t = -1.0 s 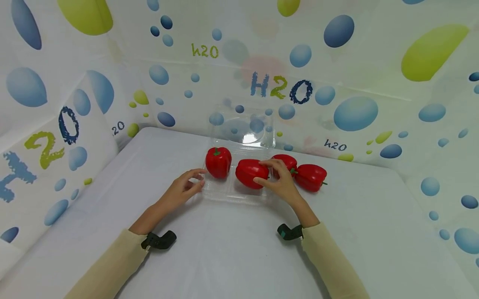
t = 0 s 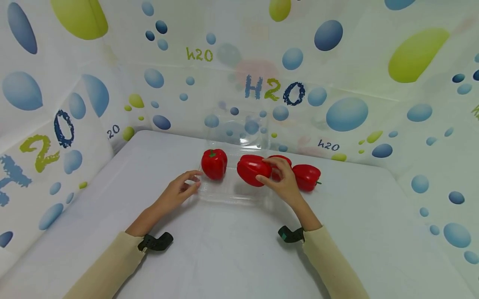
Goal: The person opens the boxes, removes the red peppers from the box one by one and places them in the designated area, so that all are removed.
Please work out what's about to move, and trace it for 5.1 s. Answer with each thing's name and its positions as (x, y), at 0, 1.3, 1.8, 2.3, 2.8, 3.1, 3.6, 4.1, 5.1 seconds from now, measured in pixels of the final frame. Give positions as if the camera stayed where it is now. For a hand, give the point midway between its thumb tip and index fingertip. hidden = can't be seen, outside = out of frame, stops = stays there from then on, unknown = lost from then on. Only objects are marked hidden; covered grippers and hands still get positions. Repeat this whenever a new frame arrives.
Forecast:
red bell pepper: (254, 170) (269, 170) (277, 172) (281, 174) (283, 174) (285, 175) (288, 176) (288, 178) (288, 181)
right hand: (255, 169) (271, 170) (279, 172) (283, 173) (285, 174) (286, 175) (288, 175) stops

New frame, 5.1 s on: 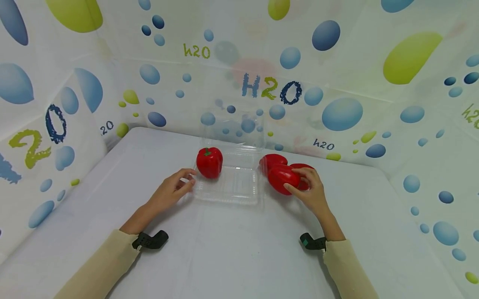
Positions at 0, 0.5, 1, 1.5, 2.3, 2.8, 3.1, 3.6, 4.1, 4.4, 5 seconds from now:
red bell pepper: (284, 179) (281, 183) (278, 185) stops
right hand: (284, 177) (281, 181) (276, 184) (274, 184) (277, 182) (278, 179) (277, 180) (273, 181) (265, 182) (260, 181) (252, 183)

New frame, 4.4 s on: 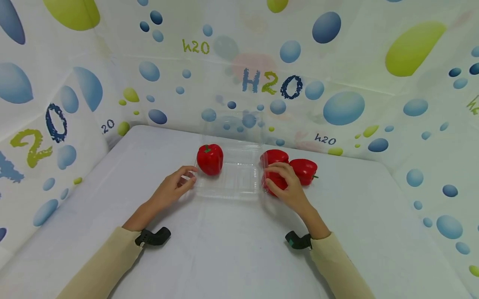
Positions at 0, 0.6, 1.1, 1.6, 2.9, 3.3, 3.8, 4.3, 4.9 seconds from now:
right hand: (261, 177) (253, 180) (241, 180) (235, 173) (220, 163) (218, 158) (214, 156) (208, 158) (212, 160)

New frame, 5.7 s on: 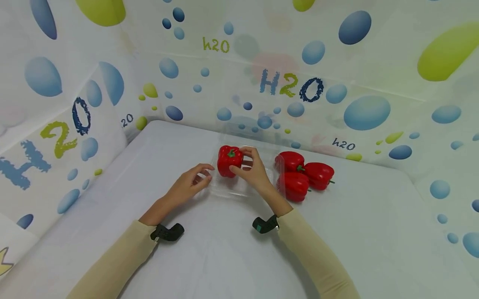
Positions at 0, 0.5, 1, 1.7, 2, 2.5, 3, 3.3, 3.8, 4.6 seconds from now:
red bell pepper: (230, 161) (234, 163) (237, 165) (245, 166) (247, 167) (252, 169) (257, 172) (260, 173) (267, 174) (278, 175)
right hand: (230, 158) (235, 160) (239, 162) (246, 165) (249, 167) (254, 169) (260, 172) (263, 173) (271, 175) (284, 179)

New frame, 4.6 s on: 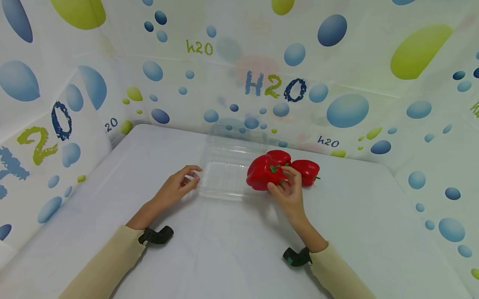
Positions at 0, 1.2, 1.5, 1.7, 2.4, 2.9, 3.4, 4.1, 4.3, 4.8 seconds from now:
red bell pepper: (264, 173) (284, 175) (288, 174) (292, 174) (304, 176) (312, 177) (314, 181) (316, 185) (315, 186) (314, 188)
right hand: (271, 177) (290, 179) (295, 179) (298, 179) (310, 182) (319, 184) (322, 187) (324, 191) stops

